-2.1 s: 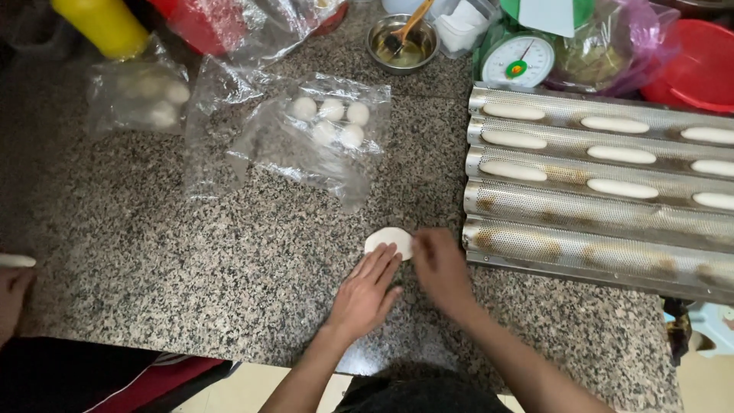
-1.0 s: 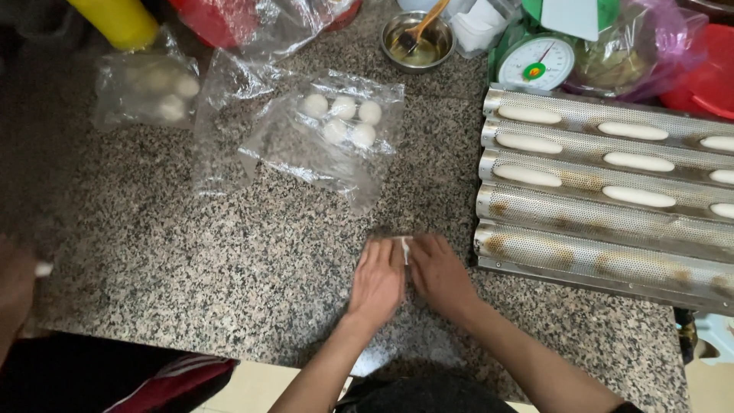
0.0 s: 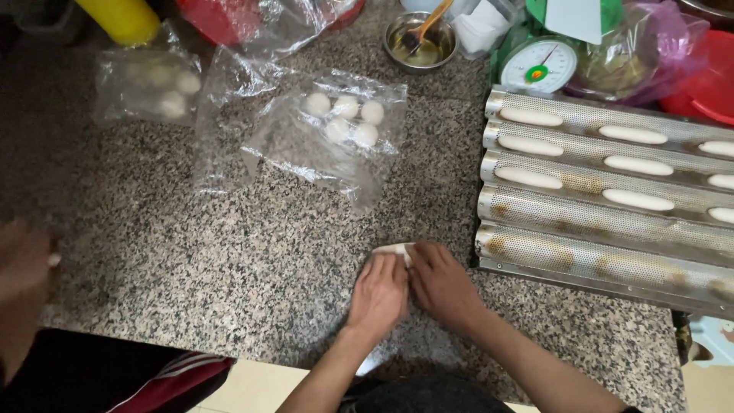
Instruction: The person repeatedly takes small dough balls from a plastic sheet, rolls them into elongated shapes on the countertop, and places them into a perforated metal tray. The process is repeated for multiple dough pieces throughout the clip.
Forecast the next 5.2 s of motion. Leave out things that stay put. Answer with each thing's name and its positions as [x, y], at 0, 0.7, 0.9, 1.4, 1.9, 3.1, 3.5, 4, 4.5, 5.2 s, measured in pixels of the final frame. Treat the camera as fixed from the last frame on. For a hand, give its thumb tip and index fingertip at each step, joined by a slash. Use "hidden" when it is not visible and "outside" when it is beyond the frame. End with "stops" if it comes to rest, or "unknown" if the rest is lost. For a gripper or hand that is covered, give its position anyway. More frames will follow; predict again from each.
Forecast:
white dough piece: [400, 251] [402, 252] [402, 251] [403, 255] [402, 260] [398, 239] hidden hidden hidden [421, 298]
left hand: [403, 279]/[399, 264] [403, 292]/[402, 264] [399, 291]/[400, 258] [401, 297]/[402, 266] [402, 296]/[401, 269] [414, 202]/[395, 179] [418, 321]/[410, 285] [420, 356]/[410, 314] [426, 286]/[412, 242] [430, 319]/[421, 276]
right hand: [409, 271]/[409, 246] [405, 287]/[400, 268] [403, 292]/[402, 262] [405, 295]/[404, 266] [416, 291]/[405, 262] [393, 203]/[414, 175] [397, 334]/[410, 289] [408, 354]/[412, 312] [405, 279]/[409, 239] [420, 325]/[425, 277]

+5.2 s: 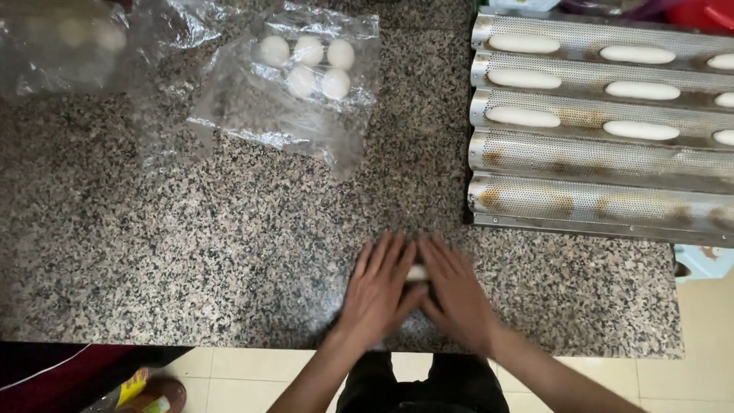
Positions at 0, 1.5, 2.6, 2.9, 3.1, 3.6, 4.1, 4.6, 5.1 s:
white dough piece: [415, 273] [525, 160] stops
white dough piece: [302, 80] [302, 80] [301, 79] [303, 85] [301, 130] [327, 236] [348, 164] [386, 185] [415, 187]
clear plastic sheet: [287, 92] [287, 92] [287, 92] [267, 97] [259, 105] [239, 92] stops
left hand: [426, 287]/[413, 243] [499, 170]/[500, 155] [297, 76]/[289, 90] [314, 92]/[300, 79] [297, 121]/[275, 122] [319, 233]/[324, 219] [335, 152]/[342, 136] [359, 157]/[384, 178] [398, 181]/[398, 191]
right hand: [417, 292]/[418, 242] [550, 171]/[541, 159] [368, 255]/[363, 199] [376, 60]/[368, 107] [329, 44]/[332, 59] [335, 31]/[352, 44] [362, 171]/[355, 170] [385, 202]/[379, 189] [425, 160]/[414, 202]

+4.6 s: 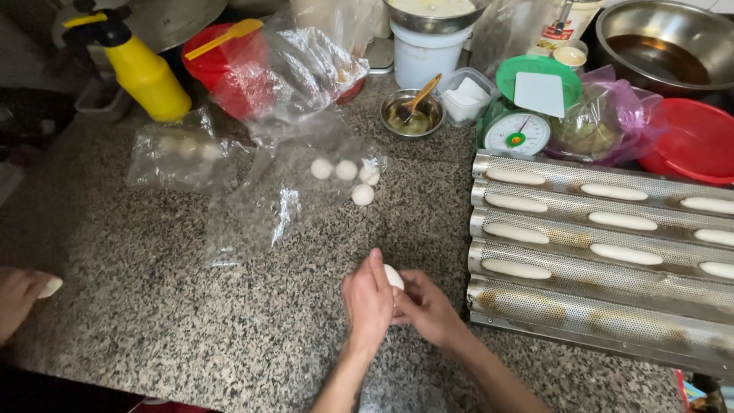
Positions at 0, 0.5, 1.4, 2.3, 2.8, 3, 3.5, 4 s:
white dough piece: [391, 279] [414, 282] [418, 291] [397, 286] [396, 282] [396, 288] [396, 288] [393, 293]
left hand: [374, 255]/[393, 274] [404, 278]/[404, 286] [420, 262]/[430, 280] [384, 326]/[389, 306] [397, 317]/[395, 293] [394, 314]/[392, 297] [394, 320]/[392, 294] [397, 327]/[392, 304]
right hand: [392, 294]/[389, 283] [426, 263]/[416, 296] [434, 242]/[402, 270] [404, 334]/[401, 305] [397, 317]/[395, 294] [405, 305]/[402, 290] [407, 305]/[400, 288] [407, 315]/[403, 296]

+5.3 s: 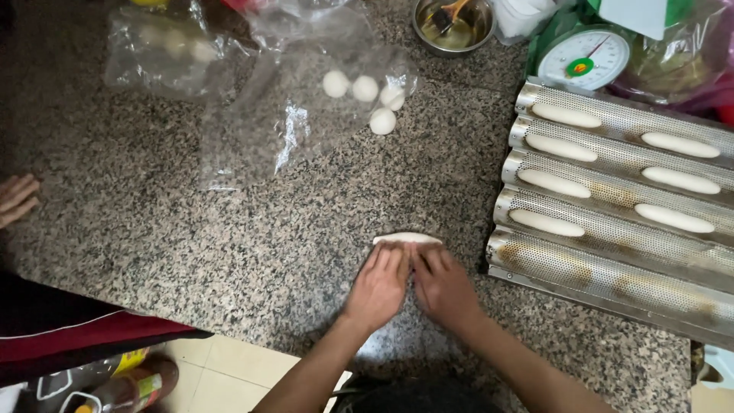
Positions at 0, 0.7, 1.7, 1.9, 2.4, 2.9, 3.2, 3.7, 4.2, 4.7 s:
white dough piece: [407, 239] [410, 245] [407, 246] [406, 246] [409, 247] [411, 249] [413, 250] [415, 257] [417, 283] [420, 312]
left hand: [404, 277]/[406, 252] [401, 287]/[407, 264] [404, 234]/[384, 202] [424, 201]/[410, 170] [420, 225]/[400, 191] [430, 336]/[420, 295] [436, 211]/[419, 177] [433, 214]/[412, 184] [439, 297]/[424, 254] [414, 328]/[405, 275]
right hand: [418, 277]/[414, 254] [422, 284]/[417, 259] [402, 234]/[431, 202] [404, 194]/[428, 169] [406, 227]/[433, 192] [413, 338]/[421, 295] [412, 207]/[431, 177] [419, 217]/[438, 187] [417, 278]/[425, 239] [428, 338]/[445, 285]

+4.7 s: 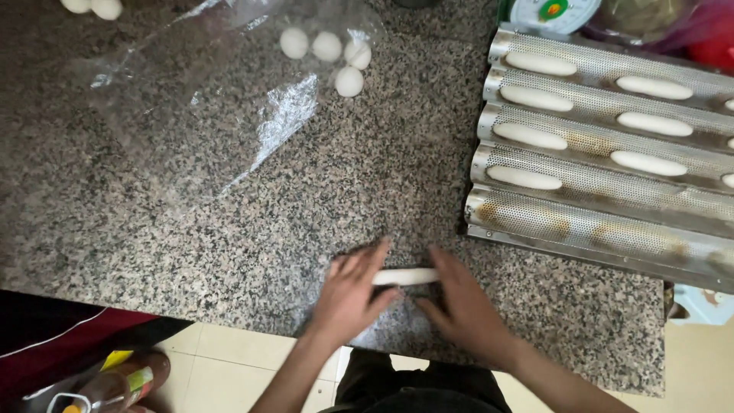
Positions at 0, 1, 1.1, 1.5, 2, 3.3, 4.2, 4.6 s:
white dough piece: [405, 276] [627, 236] [651, 220] [642, 205] [652, 202] stops
white dough piece: [349, 81] [349, 81] [349, 81] [349, 81] [349, 81] [408, 176] [413, 195] [397, 198]
left hand: [400, 293]/[388, 240] [603, 240]/[612, 225] [632, 220]/[639, 209] [618, 211]/[619, 197] [532, 191]/[525, 168] [407, 165]/[404, 154] [402, 204]/[418, 224] [373, 189]/[397, 193]
right hand: [414, 301]/[429, 248] [663, 257]/[656, 233] [682, 238]/[672, 221] [681, 218]/[671, 204] [702, 215]/[694, 190] [407, 182]/[413, 174] [429, 170]/[407, 207] [413, 162]/[392, 191]

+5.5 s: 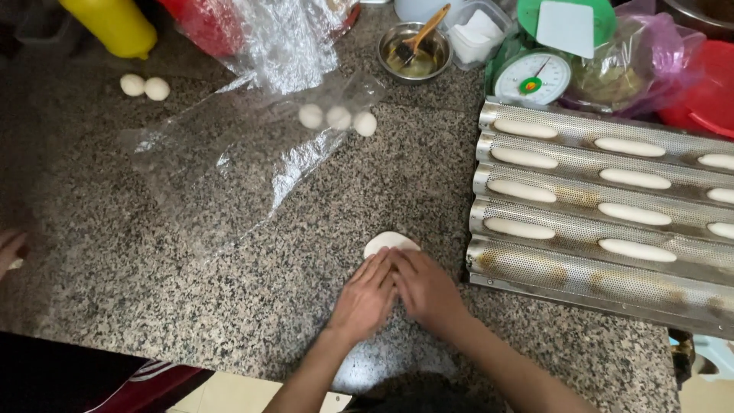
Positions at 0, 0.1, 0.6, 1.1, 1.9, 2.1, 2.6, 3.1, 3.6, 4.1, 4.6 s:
white dough piece: [391, 245] [392, 250] [393, 242] [388, 245] [391, 253] [395, 253] [392, 255] [390, 258] [393, 263] [395, 271] hidden
left hand: [394, 287]/[396, 270] [386, 293]/[391, 263] [391, 272]/[390, 248] [390, 277]/[388, 250] [392, 292]/[391, 263] [390, 286]/[390, 259] [395, 290]/[391, 261] [393, 298]/[390, 270] [397, 305]/[393, 278] [398, 314]/[397, 281] [387, 225]/[374, 220]
right hand: [394, 275]/[389, 253] [401, 292]/[400, 262] [397, 270]/[394, 247] [399, 282]/[394, 256] [402, 292]/[395, 266] [399, 288]/[396, 265] [402, 284]/[397, 260] [407, 288]/[401, 270] [405, 301]/[399, 280] [404, 318]/[398, 280] [374, 245]/[385, 216]

